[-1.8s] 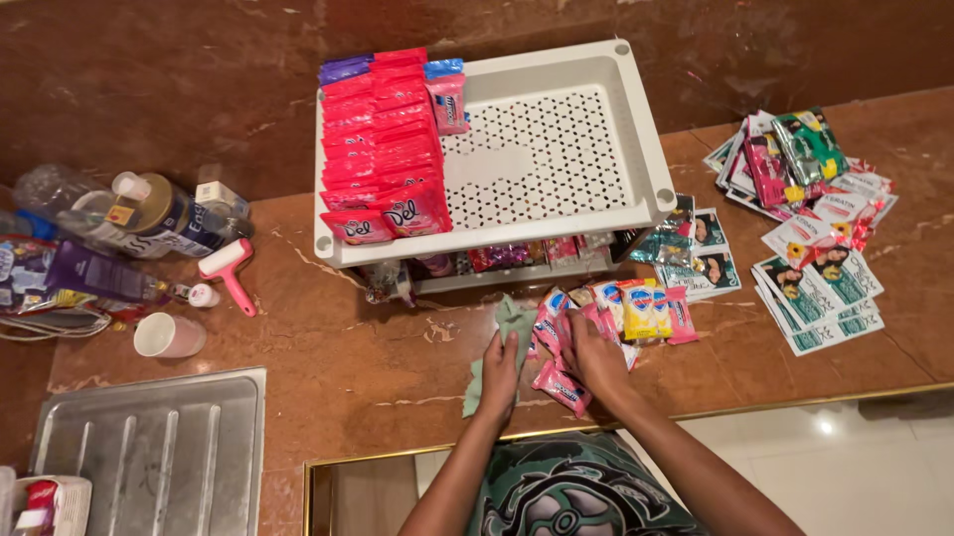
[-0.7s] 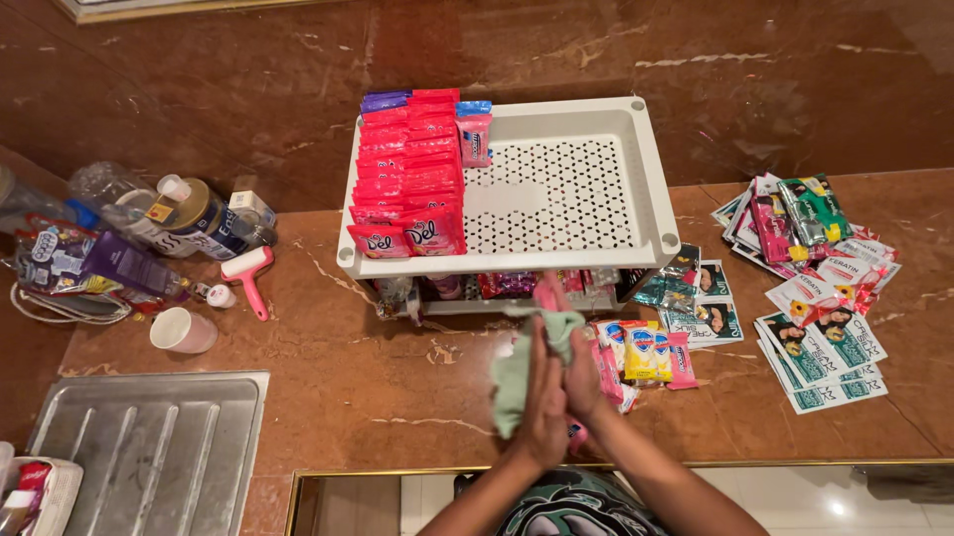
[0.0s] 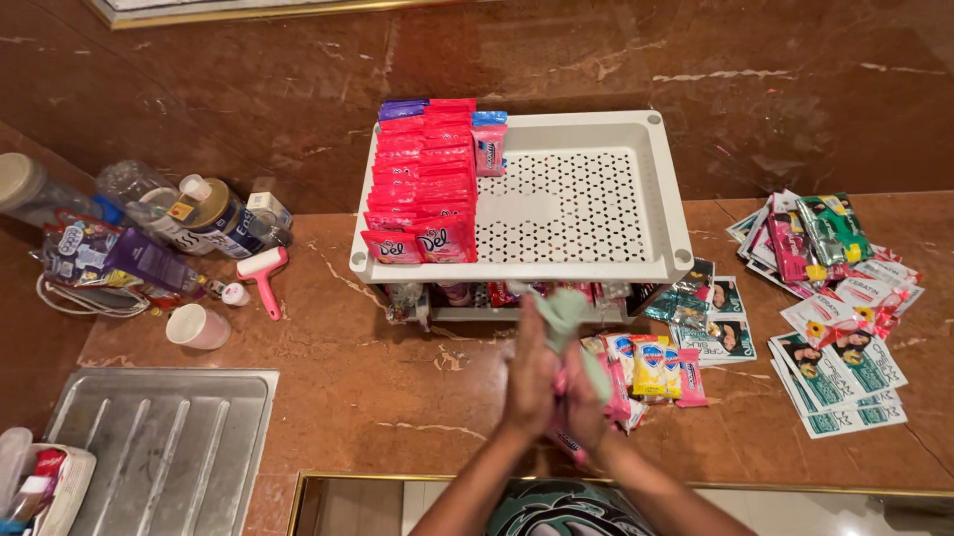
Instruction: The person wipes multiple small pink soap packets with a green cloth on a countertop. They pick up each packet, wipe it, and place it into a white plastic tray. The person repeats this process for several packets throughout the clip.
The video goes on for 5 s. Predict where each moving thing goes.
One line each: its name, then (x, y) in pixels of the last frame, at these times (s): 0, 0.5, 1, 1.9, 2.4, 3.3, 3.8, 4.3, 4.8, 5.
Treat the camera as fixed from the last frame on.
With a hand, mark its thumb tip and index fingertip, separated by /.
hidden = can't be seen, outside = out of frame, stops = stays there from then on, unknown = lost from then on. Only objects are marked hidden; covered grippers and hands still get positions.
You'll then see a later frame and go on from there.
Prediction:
green cloth: (568, 328) (533, 309) (514, 313) (497, 325) (573, 340) (577, 335) (545, 337) (535, 336) (527, 333) (536, 334)
small pink soap packet: (560, 378) (552, 371) (533, 333) (528, 347) (541, 293) (547, 295) hidden hidden hidden hidden
left hand: (544, 352)/(539, 303) (540, 348)/(528, 306) (507, 337)/(526, 305) (501, 319)/(502, 314) (554, 377)/(554, 319) (553, 363)/(544, 309) (537, 348)/(518, 303) (527, 340)/(509, 298) (513, 340)/(500, 297) (530, 348)/(513, 300)
right hand: (574, 359)/(558, 317) (545, 361)/(548, 311) (549, 379)/(535, 304) (524, 368)/(530, 350) (592, 341)/(559, 291) (582, 341)/(562, 293) (564, 346)/(549, 305) (557, 350)/(542, 299) (557, 357)/(536, 311) (554, 351)/(544, 310)

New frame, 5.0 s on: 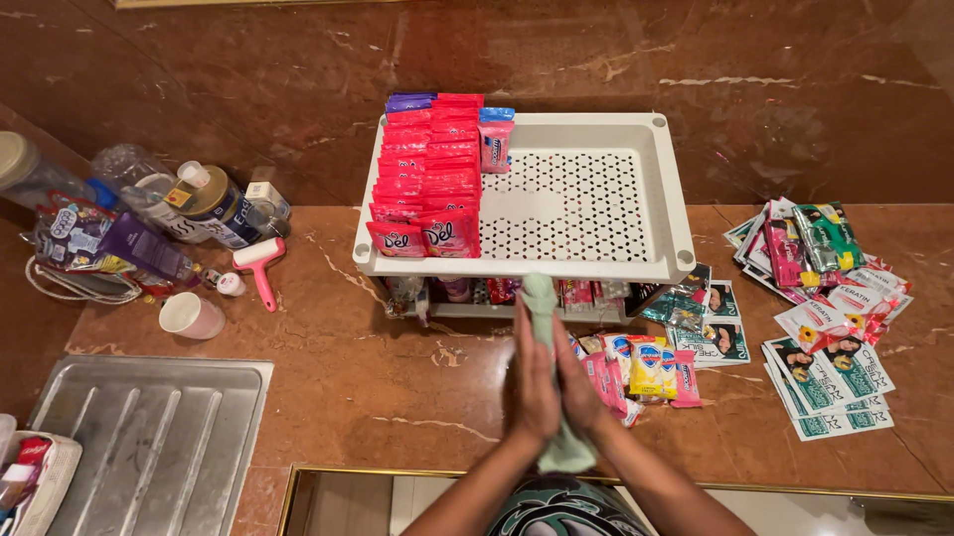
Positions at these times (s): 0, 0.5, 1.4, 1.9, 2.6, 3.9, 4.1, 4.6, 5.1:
green cloth: (543, 331) (572, 344) (522, 316) (517, 314) (509, 360) (542, 338) (553, 349) (519, 344) (488, 343)
small pink soap packet: hidden (543, 291) (534, 364) (540, 354) (535, 338) (520, 306) (518, 301) (537, 376) (542, 341)
left hand: (537, 344)/(519, 297) (559, 361)/(550, 308) (501, 314)/(484, 273) (506, 323)/(498, 288) (461, 319)/(485, 312) (514, 324)/(521, 298) (526, 328)/(525, 300) (465, 301)/(505, 298) (436, 318)/(443, 304)
right hand: (559, 349)/(547, 307) (577, 339)/(550, 306) (549, 387)/(534, 333) (526, 380)/(534, 321) (546, 354)/(544, 327) (548, 383)/(533, 354) (561, 365)/(534, 351) (538, 387)/(534, 351) (551, 354)/(553, 328)

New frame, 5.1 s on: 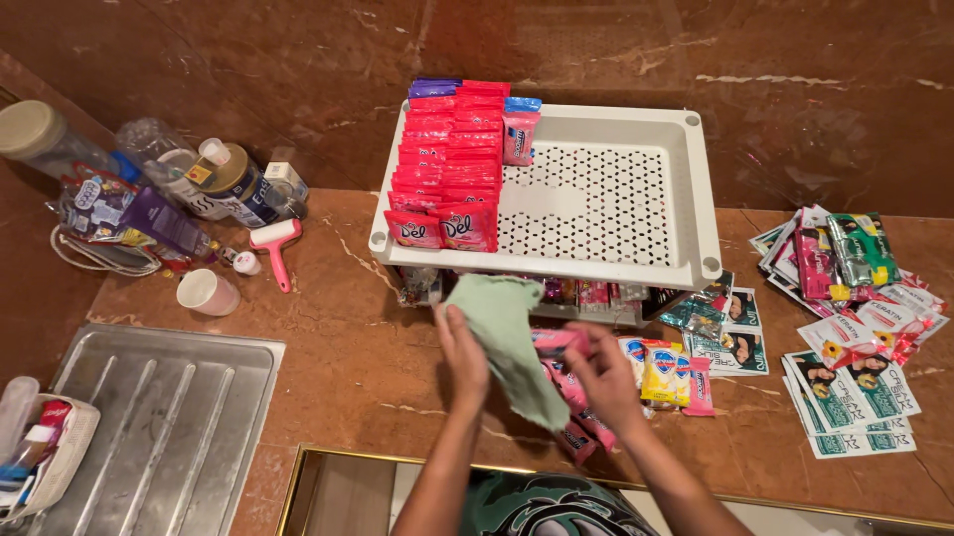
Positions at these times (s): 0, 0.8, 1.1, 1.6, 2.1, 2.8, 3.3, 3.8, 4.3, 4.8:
green cloth: (504, 339) (481, 345) (476, 338) (475, 340) (503, 353) (521, 387) (504, 329) (504, 325) (546, 310) (547, 311)
small pink soap packet: (558, 341) (521, 144) stops
small pink soap packet: hidden (600, 377) (600, 377) (600, 377) (616, 377) (592, 372) (511, 420) (509, 410) (547, 392) (554, 388)
left hand: (453, 311)/(461, 297) (475, 343)/(457, 342) (473, 339)/(453, 331) (465, 346)/(443, 331) (509, 364)/(511, 353) (523, 411)/(518, 387) (512, 356)/(519, 333) (500, 337)/(522, 322) (532, 316)/(543, 293) (542, 325)/(557, 310)
right hand: (567, 356)/(571, 329) (519, 148)/(527, 130) (519, 158)/(534, 127) (551, 168)/(564, 144) (611, 384)/(634, 359) (593, 373)/(605, 357) (515, 386)/(506, 350) (529, 385)/(510, 353) (567, 385)/(541, 333) (581, 395)/(557, 318)

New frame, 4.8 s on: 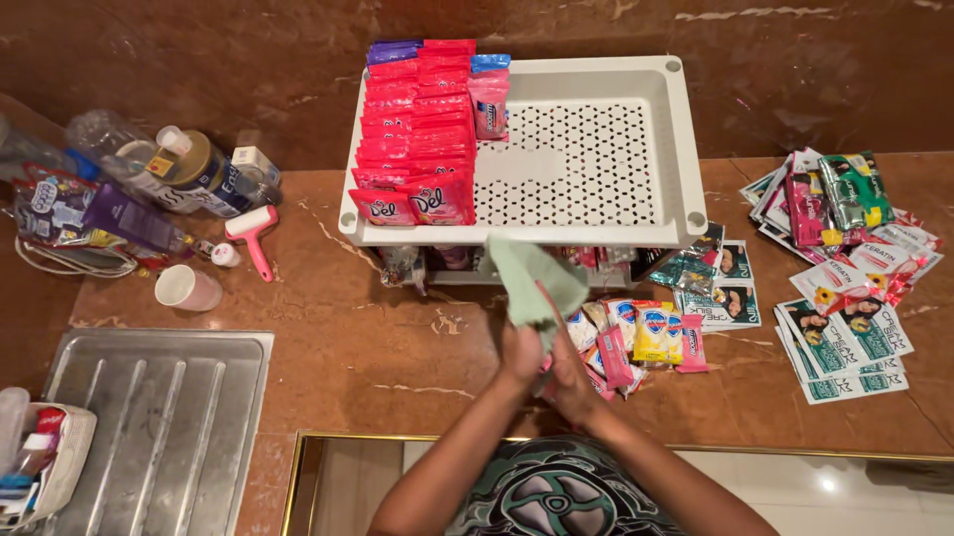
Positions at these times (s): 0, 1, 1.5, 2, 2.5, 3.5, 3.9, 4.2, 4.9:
green cloth: (537, 283) (542, 300) (535, 295) (529, 305) (542, 304) (529, 280) (540, 302) (545, 313) (546, 306)
small pink soap packet: (546, 360) (577, 318) (578, 322) (583, 323) (579, 341) (556, 344) (561, 298) (572, 279) hidden
left hand: (532, 297)/(546, 281) (539, 297)/(538, 282) (529, 300)/(526, 282) (532, 308)/(529, 288) (534, 302)/(531, 288) (557, 314)/(544, 276) (556, 334)/(553, 300) (578, 346)/(575, 307) (538, 299)/(537, 268)
right hand: (570, 367)/(545, 290) (566, 328)/(565, 305) (572, 329)/(562, 300) (578, 331)/(570, 307) (570, 344)/(571, 324) (574, 359)/(560, 298) (604, 362)/(566, 288) (610, 335)/(583, 272) (590, 366)/(559, 292)

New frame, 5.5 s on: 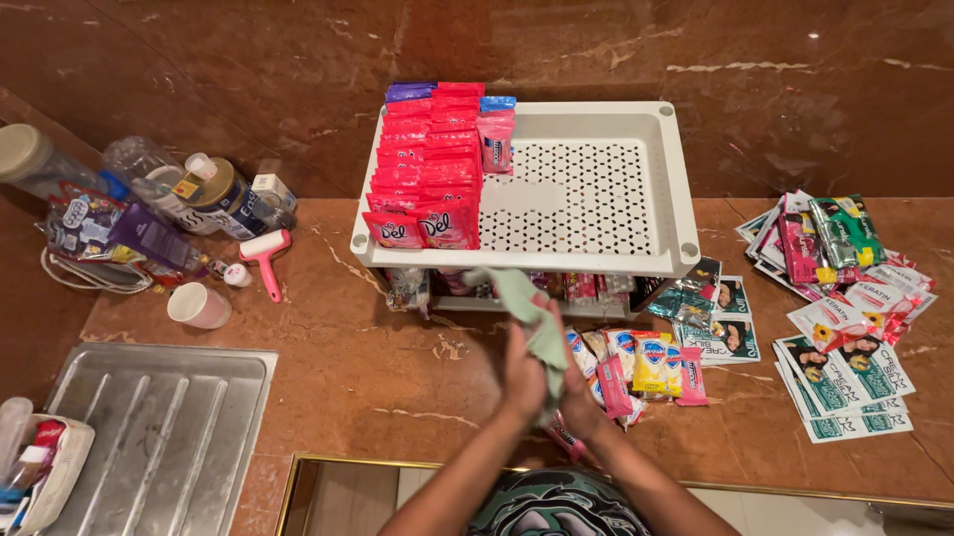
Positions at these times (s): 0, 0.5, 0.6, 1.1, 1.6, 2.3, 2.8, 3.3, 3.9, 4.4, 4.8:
green cloth: (534, 320) (532, 319) (496, 319) (552, 352) (545, 346) (547, 333) (537, 335) (528, 321) (548, 312) (534, 312) (544, 325)
small pink soap packet: hidden (534, 355) (527, 345) (562, 308) (540, 307) (553, 315) (568, 316) (564, 325) (562, 325) (561, 325) (571, 317)
left hand: (536, 323)/(532, 291) (500, 293)/(511, 295) (496, 304)/(491, 293) (551, 335)/(558, 319) (526, 313)/(539, 304) (538, 332)/(537, 304) (531, 325)/(530, 301) (524, 312)/(522, 299) (563, 348)/(569, 312) (534, 344)/(535, 300) (535, 340)/(550, 308)
right hand: (575, 369)/(552, 300) (527, 379)/(531, 336) (528, 369)/(532, 332) (564, 328)/(556, 318) (543, 353)/(550, 320) (578, 324)/(569, 320) (574, 328)/(573, 310) (557, 339)/(558, 319) (564, 345)/(570, 311) (558, 341)/(563, 312) (567, 335)/(575, 312)

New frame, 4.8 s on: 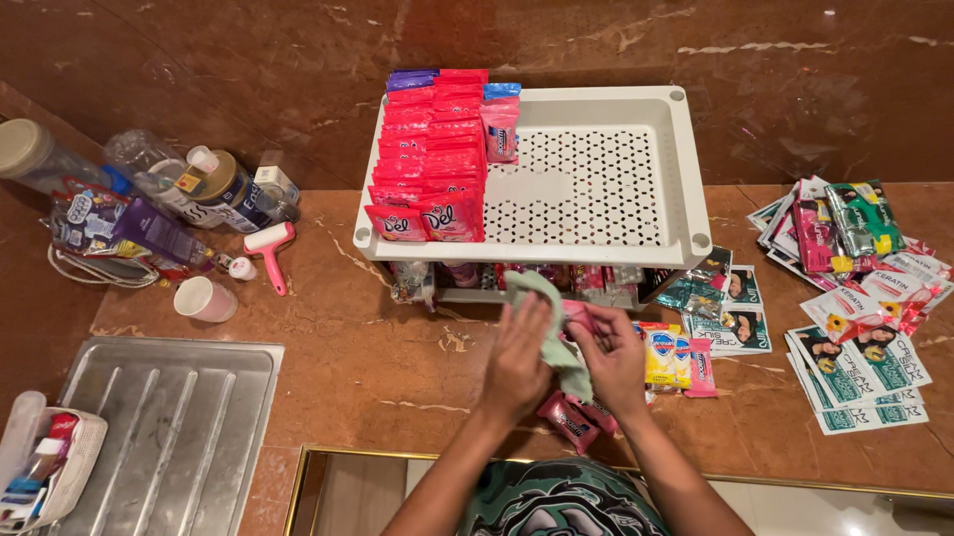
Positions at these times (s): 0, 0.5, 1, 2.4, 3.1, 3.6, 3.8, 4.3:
green cloth: (549, 325) (554, 339) (541, 333) (539, 342) (518, 345) (485, 330) (460, 322) (477, 332)
small pink soap packet: (577, 316) (568, 336) (574, 322) (555, 328) (553, 327) (533, 334) (549, 281) (499, 147)
left hand: (540, 340)/(554, 307) (537, 344)/(544, 302) (547, 353)/(542, 310) (532, 322)/(532, 315) (499, 320)/(503, 306) (465, 326)/(475, 320) (447, 334)/(454, 316) (487, 341)/(478, 324)
right hand: (573, 333)/(581, 310) (562, 346)/(566, 321) (576, 332)/(575, 319) (569, 336)/(557, 335) (559, 341)/(560, 325) (537, 353)/(542, 324) (552, 293)/(558, 272) (503, 162)/(515, 149)

